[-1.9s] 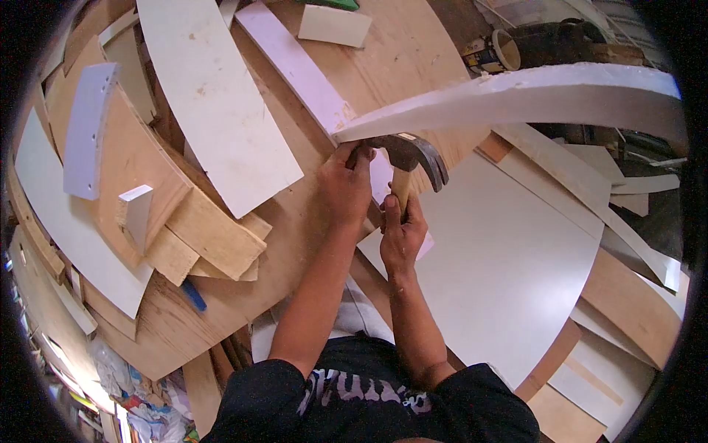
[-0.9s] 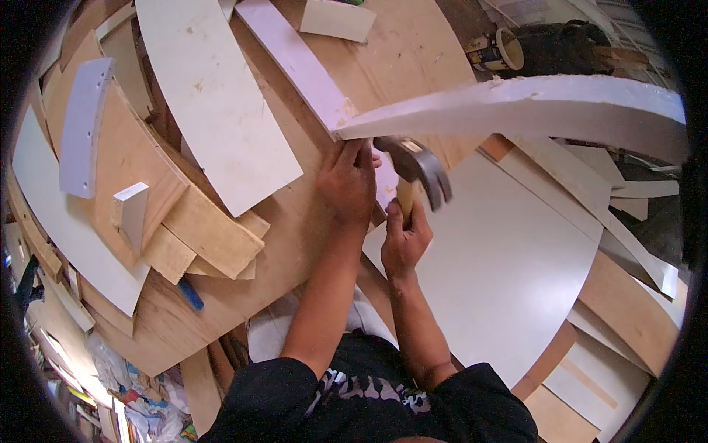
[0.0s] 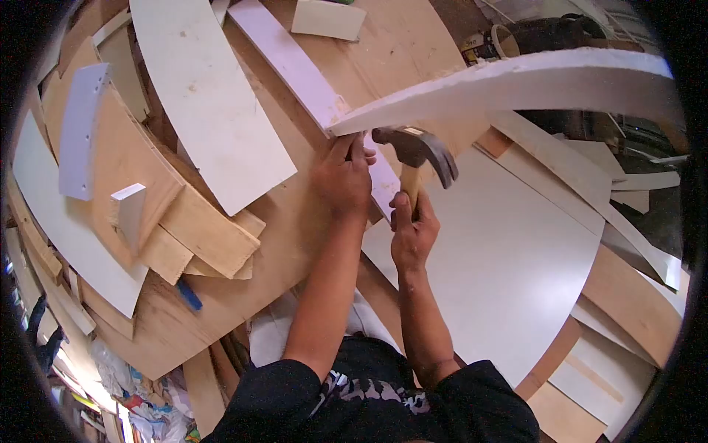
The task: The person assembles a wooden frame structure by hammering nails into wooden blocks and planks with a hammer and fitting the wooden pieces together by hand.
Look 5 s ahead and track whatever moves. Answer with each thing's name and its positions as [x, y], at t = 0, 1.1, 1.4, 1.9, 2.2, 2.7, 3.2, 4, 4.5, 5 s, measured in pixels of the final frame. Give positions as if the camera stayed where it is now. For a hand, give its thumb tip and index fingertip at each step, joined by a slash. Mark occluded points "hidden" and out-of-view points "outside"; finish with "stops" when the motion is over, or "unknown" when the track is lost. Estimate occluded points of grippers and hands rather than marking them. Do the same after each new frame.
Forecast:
claw hammer with wooden handle: [410, 173] [400, 170] [416, 185] [394, 178] [390, 182] [380, 176] [389, 185] [387, 179] [391, 183] [377, 178]
pale lilac wooden frame with crosspieces: [487, 89] [487, 89] [487, 89] [487, 89] [500, 80] [489, 93] [467, 75] [449, 75] [435, 71] [426, 71]
left hand: [358, 138]/[359, 130] [358, 141]/[354, 138] [355, 165]/[352, 159] [410, 17]/[457, 52] [462, 64]/[458, 93] [475, 74]/[455, 96] [452, 57]/[440, 89] [406, 26]/[429, 76] [392, 40]/[432, 64] [367, 7]/[423, 53]
right hand: [400, 192]/[399, 191] [390, 193]/[389, 186] [398, 209]/[399, 194] [377, 197]/[377, 191] [374, 196]/[365, 194] [363, 189]/[356, 187] [369, 200]/[366, 197] [367, 191]/[366, 188] [362, 195]/[365, 190] [360, 197]/[377, 189]

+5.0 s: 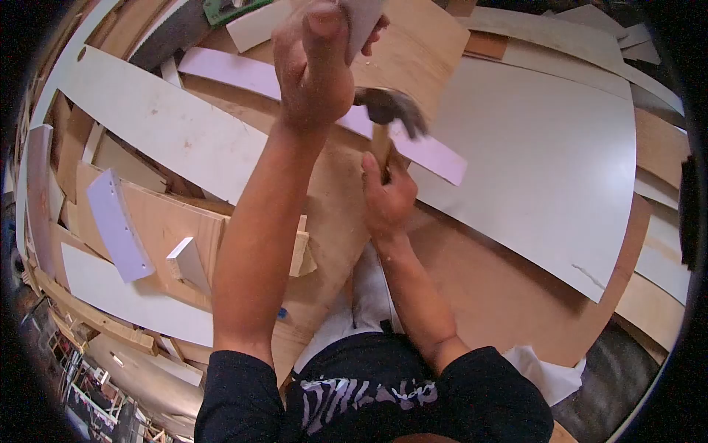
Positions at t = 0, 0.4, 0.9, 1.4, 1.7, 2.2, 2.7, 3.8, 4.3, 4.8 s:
claw hammer with wooden handle: [382, 131] [388, 133] [391, 133] [383, 131] [389, 133] [369, 132] [387, 128] [399, 185] [369, 172] [364, 163]
pale lilac wooden frame with crosspieces: [363, 18] [351, 17] [342, 20] [339, 20] [339, 24] [345, 24] [345, 21] outside outside outside
left hand: [254, 14]/[341, 8] [267, 31]/[348, 5] [248, 52]/[331, 12] [277, 14]/outside [224, 38]/outside [253, 24]/outside [265, 30]/outside [351, 31]/[363, 31] [399, 7]/[369, 25] [402, 20]/[376, 26]
right hand: [374, 155]/[388, 140] [365, 157]/[366, 158] [369, 156]/[380, 144] [369, 154]/[381, 142] [374, 157]/[390, 142] [369, 156]/[382, 137] [374, 153]/[387, 137] [402, 213]/[413, 193] [389, 198]/[385, 169] [359, 154]/[367, 115]

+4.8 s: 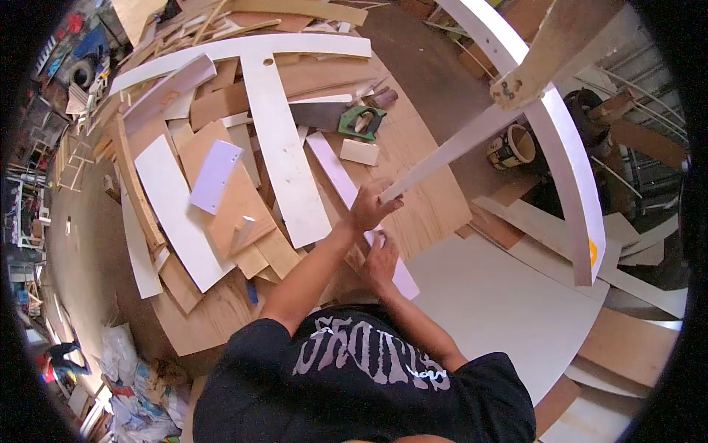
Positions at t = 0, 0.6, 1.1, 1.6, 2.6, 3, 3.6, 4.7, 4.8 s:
pale lilac wooden frame with crosspieces: [437, 158] [460, 121] [464, 151] [404, 112] [400, 131] [394, 132] [377, 148] [373, 166] [371, 162]
left hand: [403, 200]/[398, 196] [432, 175]/[420, 179] [444, 205]/[440, 198] [406, 148]/[398, 159] [414, 120]/[396, 141] [396, 133]/[380, 143] [385, 164]/[369, 156] [244, 286]/[243, 280] [246, 288]/[245, 283]
right hand: [361, 249]/[377, 233] [381, 234]/[397, 217] [378, 265]/[397, 241] [360, 285]/[373, 250] [385, 199]/[380, 195] [371, 203]/[365, 198] [354, 206]/[347, 200] [340, 224]/[341, 229] [342, 223]/[343, 229]

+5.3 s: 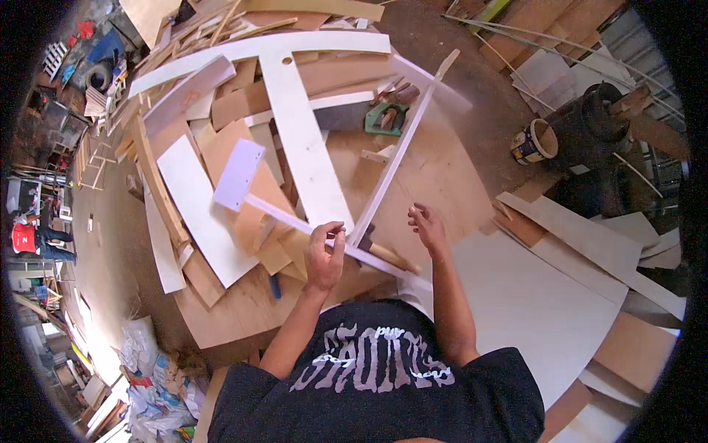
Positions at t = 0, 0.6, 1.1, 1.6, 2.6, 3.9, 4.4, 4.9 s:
pale lilac wooden frame with crosspieces: [403, 145] [403, 145] [403, 145] [403, 145] [403, 145] [394, 158] [425, 143] [464, 106]
left hand: [341, 233]/[340, 225] [375, 147]/[369, 144] [360, 162]/[358, 159] [333, 184]/[332, 177] [359, 232]/[357, 227] [326, 248]/[316, 230] [351, 253]/[348, 243] [409, 194]/[402, 183]
right hand: [411, 208]/[414, 206] [413, 138]/[412, 131] [379, 132]/[382, 127] [371, 165]/[373, 159] [421, 168]/[419, 166] [385, 165]/[380, 164] [417, 160]/[414, 157] [461, 139]/[465, 137]

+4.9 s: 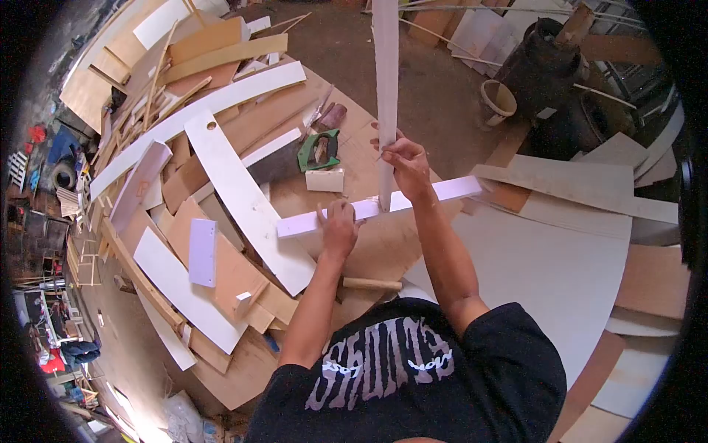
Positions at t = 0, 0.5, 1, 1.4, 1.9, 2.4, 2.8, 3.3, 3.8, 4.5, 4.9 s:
pale lilac wooden frame with crosspieces: [387, 111] [423, 112] [415, 118] [435, 128] [414, 127] [388, 103] [391, 108] [393, 112] [421, 114] [442, 136] [425, 143]
left hand: [361, 221]/[350, 212] [368, 216]/[360, 209] [355, 223]/[350, 213] [347, 236]/[346, 216] [343, 202]/[336, 184] [350, 236]/[341, 218] [335, 168]/[315, 136] [420, 149]/[402, 118] [371, 193]/[382, 173] [363, 201]/[362, 196] [368, 206]/[368, 203]
right hand: [382, 157]/[386, 154] [392, 171]/[395, 161] [364, 205]/[367, 195] [383, 206]/[386, 197] [383, 199]/[384, 186] [384, 169]/[384, 158] [386, 179]/[385, 168] [394, 189]/[393, 176] [386, 191]/[385, 181] [398, 187]/[425, 166] [396, 166]/[427, 134]

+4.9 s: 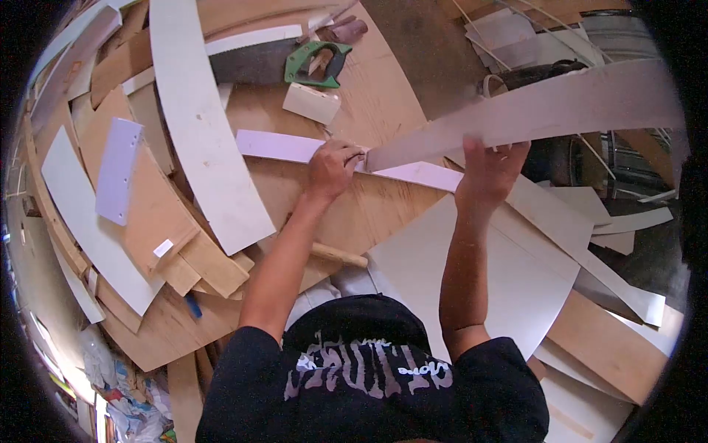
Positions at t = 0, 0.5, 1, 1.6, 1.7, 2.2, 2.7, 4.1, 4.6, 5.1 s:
pale lilac wooden frame with crosspieces: [487, 122] [459, 124] [428, 159] [428, 157] [425, 156] [433, 153] [437, 151] [453, 142] [448, 142] [445, 139]
left hand: [360, 157]/[360, 152] [364, 153]/[362, 149] [365, 156]/[363, 152] [363, 159]/[364, 152] [364, 160]/[365, 153] [365, 160]/[365, 153] [364, 160]/[365, 153] [364, 155]/[366, 149] [363, 156]/[369, 146] [362, 157]/[368, 140]
right hand: [460, 136]/[509, 118] [449, 126]/[499, 111] [480, 146]/[516, 134] [475, 140]/[507, 126] [467, 137]/[498, 119] [466, 149]/[502, 136] [464, 147]/[499, 131] [427, 153]/[438, 155] [429, 151]/[441, 144] [426, 148]/[441, 139]

